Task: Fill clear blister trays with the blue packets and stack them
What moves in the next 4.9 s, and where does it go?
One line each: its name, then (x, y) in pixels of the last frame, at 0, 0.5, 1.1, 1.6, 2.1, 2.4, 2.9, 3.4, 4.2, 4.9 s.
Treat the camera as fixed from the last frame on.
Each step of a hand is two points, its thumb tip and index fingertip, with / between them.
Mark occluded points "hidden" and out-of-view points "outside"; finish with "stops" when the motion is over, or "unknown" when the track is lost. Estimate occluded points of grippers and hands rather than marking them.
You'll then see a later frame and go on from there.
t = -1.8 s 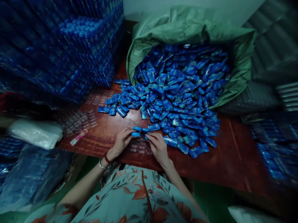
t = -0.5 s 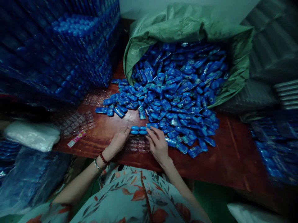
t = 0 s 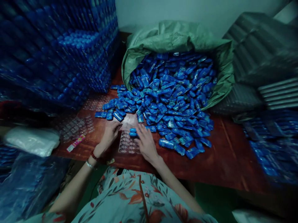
clear blister tray: (129, 142) (129, 142) (129, 142) (129, 142) (129, 142) (129, 142) (129, 142) (129, 142) (129, 142) (139, 141)
blue packet: (140, 117) (138, 114) (118, 133) (131, 138) (133, 139) (133, 138) stops
blue packet: (151, 128) (149, 127) (142, 142) (142, 140) (140, 140) (141, 139) stops
blue packet: hidden hidden (137, 116) (137, 116) (137, 116) (137, 116) (138, 113) (118, 138) (133, 143) (134, 141)
blue packet: (166, 144) (166, 144) (166, 144) (166, 144) (166, 144) (166, 144) (162, 141) (146, 144) (142, 145) (142, 141)
blue packet: hidden hidden hidden hidden hidden hidden hidden hidden (192, 152) (180, 151)
left hand: (121, 126)/(123, 126) (142, 118)/(137, 111) (119, 133)/(115, 128) (126, 141)/(131, 136) (129, 142)/(136, 139) (126, 142)/(133, 137) (139, 117)/(138, 110) (116, 140)/(114, 136) (130, 146)/(134, 144) (127, 143)/(133, 142)
right hand: (139, 137)/(137, 128) (151, 129)/(151, 125) (146, 145)/(144, 141) (145, 143)/(140, 142) (143, 142)/(138, 142) (139, 143)/(136, 138) (164, 144)/(161, 137) (150, 149)/(145, 143) (146, 152)/(140, 143) (176, 150)/(180, 145)

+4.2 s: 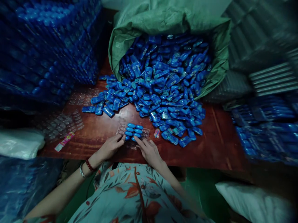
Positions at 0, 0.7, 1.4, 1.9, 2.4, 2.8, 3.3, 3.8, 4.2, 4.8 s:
blue packet: (185, 141) (173, 141) (143, 143) (144, 143) (135, 141) (134, 142) (134, 138) stops
blue packet: (109, 111) (109, 111) (109, 111) (108, 111) (115, 139) (124, 141) (126, 139) stops
blue packet: hidden hidden hidden hidden hidden hidden (165, 135) (157, 140) (161, 139) (134, 145)
blue packet: hidden hidden hidden hidden hidden hidden (110, 107) (110, 107) (111, 106) (104, 131)
left hand: (123, 141)/(127, 139) (120, 139)/(127, 136) (118, 133)/(123, 128) (114, 114)/(108, 107) (115, 141)/(115, 136) (122, 143)/(128, 140) (118, 140)/(123, 134) (103, 114)/(104, 113) (116, 105)/(112, 102) (104, 130)/(101, 124)
right hand: (140, 145)/(133, 137) (169, 141)/(173, 135) (145, 145)/(145, 141) (146, 144)/(147, 139) (141, 144)/(134, 141) (138, 144)/(131, 139) (156, 142)/(150, 134) (160, 143)/(158, 137) (157, 141)/(158, 136) (141, 146)/(135, 145)

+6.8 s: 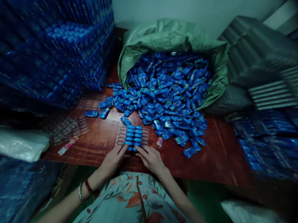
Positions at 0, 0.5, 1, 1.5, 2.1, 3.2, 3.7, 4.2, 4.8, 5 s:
blue packet: (126, 121) (124, 118) (115, 121) (119, 126) (118, 126) (116, 128) (119, 128) (121, 126) stops
blue packet: hidden (153, 138) (154, 140) (148, 128) (148, 128) (141, 130) (140, 129) (141, 127) (144, 131) (144, 131)
left hand: (124, 154)/(128, 147) (130, 120)/(125, 116) (115, 119)/(113, 115) (120, 126)/(119, 124) (115, 126)/(115, 121) (113, 135)/(119, 132) (117, 131)/(122, 127) (121, 129)/(124, 129) (124, 124)/(127, 120) (126, 114)/(127, 112)
right hand: (140, 153)/(137, 146) (156, 139)/(154, 132) (155, 141)/(153, 133) (151, 129)/(151, 126) (153, 130)/(153, 127) (150, 132)/(144, 130) (149, 132)/(143, 129) (150, 132)/(142, 128) (155, 128)/(156, 123) (155, 128)/(157, 122)

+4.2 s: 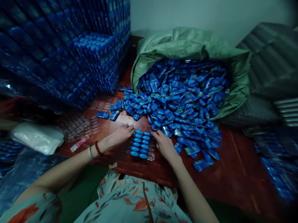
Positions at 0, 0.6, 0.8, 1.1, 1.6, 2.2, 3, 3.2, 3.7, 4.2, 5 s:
blue packet: hidden hidden (136, 117) (139, 114) (118, 131) (132, 134) stops
blue packet: hidden (166, 131) (164, 131) (163, 136) (159, 150) (154, 139) stops
blue packet: hidden hidden hidden hidden (115, 115) (115, 115) (115, 115) (115, 115) (115, 115) (114, 120) (129, 140)
blue packet: hidden hidden hidden hidden hidden hidden hidden hidden (162, 141) (163, 140) (154, 144)
left hand: (129, 133)/(132, 133) (133, 128)/(136, 124) (136, 118)/(137, 116) (137, 118)/(141, 111) (116, 134)/(116, 130) (130, 136)/(134, 137) (130, 139)/(135, 135) (131, 139)/(135, 135) (117, 127)/(117, 121) (113, 124)/(113, 121) (126, 143)/(131, 141)
right hand: (158, 139)/(150, 134) (165, 135)/(165, 130) (164, 135)/(166, 129) (165, 141)/(165, 134) (163, 155)/(160, 150) (156, 141)/(152, 140) (157, 139)/(154, 140) (154, 139)/(152, 141) (166, 140)/(161, 134) (166, 146)/(164, 139) (158, 147)/(151, 146)

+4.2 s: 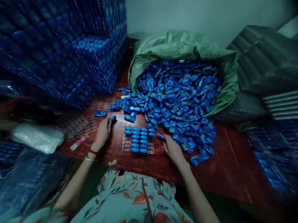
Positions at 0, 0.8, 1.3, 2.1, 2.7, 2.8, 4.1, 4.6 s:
blue packet: (112, 119) (127, 137) (128, 136) stops
blue packet: (160, 136) (151, 140) stops
blue packet: (101, 114) (101, 114) (101, 114) (109, 133) (99, 128) (102, 129) (127, 136) (127, 136)
blue packet: hidden (175, 145) (175, 145) (165, 146) (152, 145) (152, 144) (150, 142) (150, 142)
left hand: (111, 122)/(112, 120) (124, 140)/(129, 138) (121, 135)/(127, 129) (116, 137)/(117, 137) (99, 133)/(105, 125) (100, 133)/(103, 124) (121, 127)/(125, 123) (124, 121)/(122, 120)
right hand: (163, 142)/(161, 136) (155, 143)/(149, 143) (159, 146)/(156, 137) (166, 150)/(164, 142) (158, 150)/(151, 143) (159, 150)/(149, 142) (171, 142)/(167, 135) (166, 144)/(166, 140)

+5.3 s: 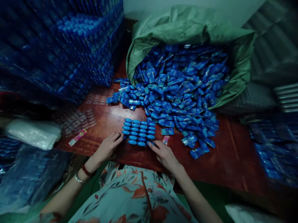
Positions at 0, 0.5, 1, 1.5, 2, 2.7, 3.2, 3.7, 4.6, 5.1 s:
clear blister tray: (138, 133) (138, 133) (138, 133) (138, 133) (138, 133) (138, 133) (141, 131) (141, 130) (144, 123) (117, 87)
blue packet: hidden hidden (151, 116) (151, 113) (108, 138) (123, 138) (126, 134) (126, 136) hidden hidden
blue packet: (167, 131) (167, 131) (163, 132) (164, 144) (152, 149) (148, 146) (148, 146) (151, 141) hidden hidden
left hand: (117, 143)/(125, 138) (123, 140)/(130, 137) (152, 120)/(147, 117) (149, 116)/(150, 112) (108, 139)/(107, 136) (119, 149)/(124, 139) (122, 134)/(128, 135) (121, 136)/(129, 134) (126, 128)/(131, 121) unknown
right hand: (157, 148)/(146, 143) (159, 143)/(155, 136) (161, 131)/(167, 130) (169, 145)/(166, 141) (158, 154)/(156, 148) (156, 152)/(146, 146) (153, 150)/(144, 145) (153, 146)/(145, 143) (156, 139)/(149, 133) unknown

